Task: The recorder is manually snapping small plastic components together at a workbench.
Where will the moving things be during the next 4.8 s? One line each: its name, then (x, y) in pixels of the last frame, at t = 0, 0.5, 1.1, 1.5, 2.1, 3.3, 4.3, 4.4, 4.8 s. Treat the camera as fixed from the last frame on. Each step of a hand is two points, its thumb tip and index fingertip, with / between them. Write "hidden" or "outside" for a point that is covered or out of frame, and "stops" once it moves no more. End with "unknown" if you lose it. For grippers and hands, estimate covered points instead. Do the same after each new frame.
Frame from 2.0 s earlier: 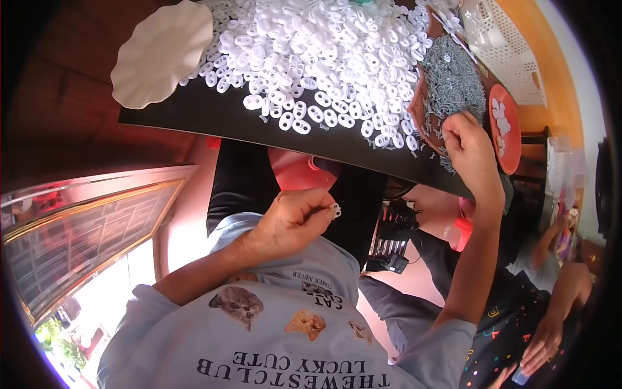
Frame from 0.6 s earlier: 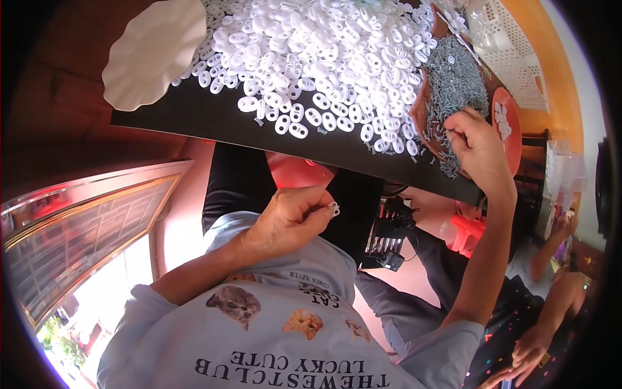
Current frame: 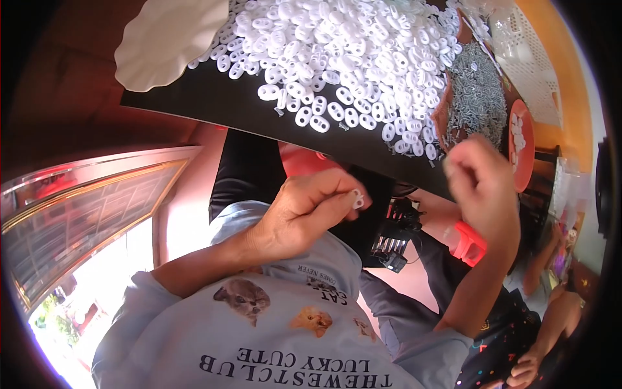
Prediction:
small white plastic insert: (358, 199) (354, 182) (363, 124) (365, 126) (361, 147) hidden (342, 187) stops
small grey metal spring: hidden hidden (373, 118) hidden hidden hidden (351, 181) (352, 184) (354, 186)
white oval two-hole cord lock shell: hidden hidden hidden hidden hidden (362, 115) (360, 176) (358, 178) (362, 183)
left hand: (350, 201)/(358, 204) (345, 179)/(363, 177) (354, 124)/(364, 138) (358, 127)/(365, 143) (354, 149)/(364, 160) unknown
right hand: (456, 162)/(460, 161) (379, 172)/(379, 165) (380, 112)/(385, 119) (376, 111)/(383, 120) (369, 137)/(377, 143) (367, 122)/(372, 110) (359, 154)/(364, 165) (355, 158)/(364, 169) (356, 167)/(368, 172)

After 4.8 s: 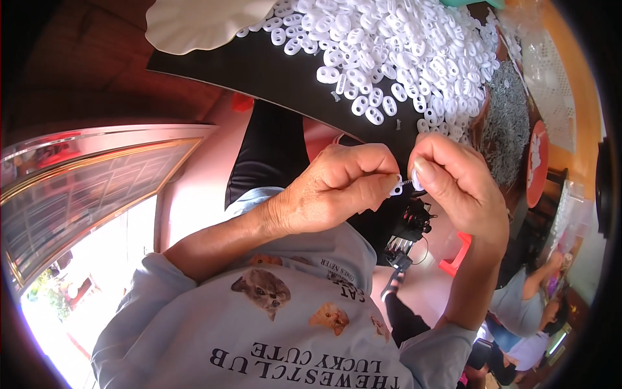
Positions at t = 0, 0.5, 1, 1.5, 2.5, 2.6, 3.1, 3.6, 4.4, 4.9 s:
white oval two-hole cord lock shell: (417, 180) (413, 180) (407, 170) (407, 178) (397, 195) (396, 200) (394, 210) (415, 209) (445, 208) hidden
left hand: (390, 184)/(393, 191) (390, 183)/(388, 189) (395, 180)/(395, 184) (391, 183)/(392, 191) (390, 183)/(389, 199) (387, 188)/(387, 201) (384, 202)/(379, 221) (382, 226)/(373, 244) (399, 220)/(385, 232) (399, 213)/(388, 224)
right hand: (417, 164)/(421, 170) (411, 164)/(417, 168) (410, 158)/(412, 171) (408, 161)/(418, 172) (386, 203)/(411, 199) (385, 206)/(411, 205) (369, 215)/(399, 210) (372, 234)/(394, 224) (462, 209)/(460, 210) (503, 153)/(500, 156)

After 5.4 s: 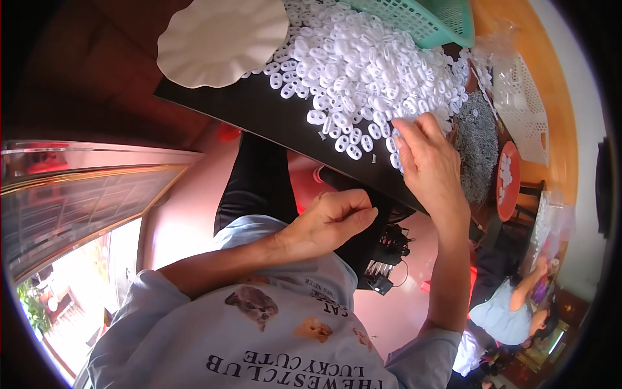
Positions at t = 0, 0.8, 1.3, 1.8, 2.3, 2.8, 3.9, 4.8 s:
small white plastic insert: hidden hidden hidden hidden hidden (371, 188) (377, 236) (387, 225)
left hand: (372, 217)/(364, 228) (371, 199)/(372, 206) (370, 198)/(373, 206) (370, 197)/(372, 206) (369, 196)/(371, 205) (366, 192)/(358, 207) (372, 237)/(369, 245) (383, 227)/(373, 234)
right hand: (402, 142)/(400, 126) (402, 129)/(399, 115) (399, 126)/(400, 116) (424, 107)/(428, 99) (405, 120)/(404, 113) (379, 188)/(385, 187) (442, 206)/(442, 204) (472, 177)/(474, 177)

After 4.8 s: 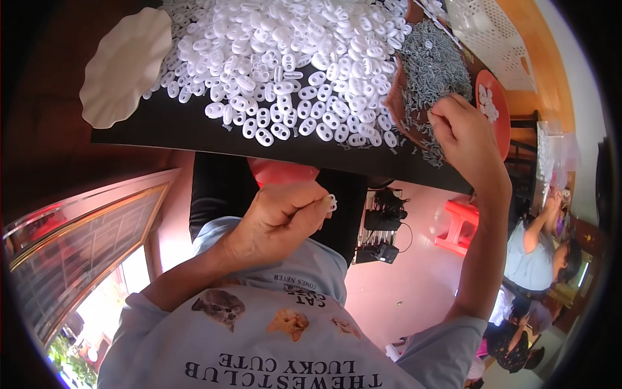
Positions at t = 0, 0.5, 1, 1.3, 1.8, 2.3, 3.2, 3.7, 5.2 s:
small white plastic insert: (331, 203) (336, 201) (333, 208) (330, 207) (321, 207) (318, 208) (292, 173) (289, 166) (295, 183)
small grey metal spring: hidden hidden hidden (339, 205) hidden hidden (301, 169) (296, 160) (304, 179)
white oval two-hole cord lock shell: hidden hidden hidden hidden hidden hidden hidden (323, 132) (316, 173)
left hand: (326, 207)/(318, 218) (328, 202)/(333, 219) (326, 208)/(329, 228) (322, 207)/(326, 228) (310, 206)/(323, 224) (307, 205)/(321, 225) (282, 175)/(300, 191) (278, 168)/(298, 183) (285, 187)/(300, 199)
right hand: (439, 119)/(442, 119) (350, 202)/(359, 200) (345, 199)/(357, 199) (345, 197)/(359, 199) (331, 202)/(339, 204) (326, 201)/(338, 206) (333, 150)/(331, 145) (333, 137)/(319, 119) (317, 161)/(326, 167)

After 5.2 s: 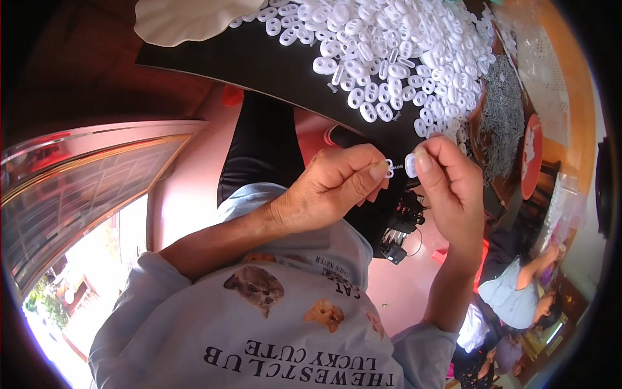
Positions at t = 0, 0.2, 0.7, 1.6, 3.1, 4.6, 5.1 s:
white oval two-hole cord lock shell: (411, 165) (411, 177) (406, 176) (395, 173) (398, 193) (391, 207) (390, 214)
left hand: (381, 170)/(385, 186) (386, 179)/(384, 195) (385, 181)/(381, 196) (382, 175)/(377, 195) (393, 185)/(386, 201) (384, 197)/(379, 215) (386, 216)/(374, 237)
right hand: (417, 154)/(421, 162) (416, 164)/(424, 170) (410, 166)/(420, 170) (399, 162)/(407, 171) (386, 200)/(402, 189) (367, 209)/(398, 205) (360, 229)/(393, 223)

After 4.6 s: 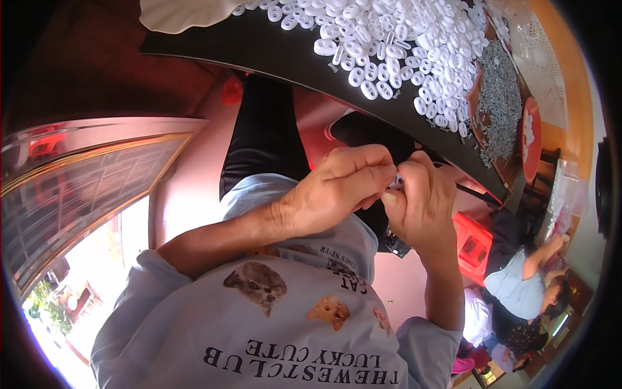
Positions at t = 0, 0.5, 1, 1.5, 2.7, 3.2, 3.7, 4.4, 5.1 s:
white oval two-hole cord lock shell: (397, 181) (396, 188) (394, 196) (397, 188) hidden hidden hidden hidden hidden
left hand: (389, 170)/(384, 191) (393, 188)/(381, 212) (388, 183)/(376, 198) (390, 179)/(379, 191) (395, 170)/(388, 179) (390, 155)/(381, 165) (388, 159)/(381, 169) (396, 158)/(391, 167) (395, 157)/(387, 168)
right hand: (372, 186)/(403, 180) (366, 205)/(400, 198) (375, 204)/(396, 185) (395, 200)/(398, 188) (461, 116)/(458, 99) (425, 104)/(416, 77) (447, 86)/(439, 65) (451, 72)/(445, 55) (427, 53)/(420, 37)

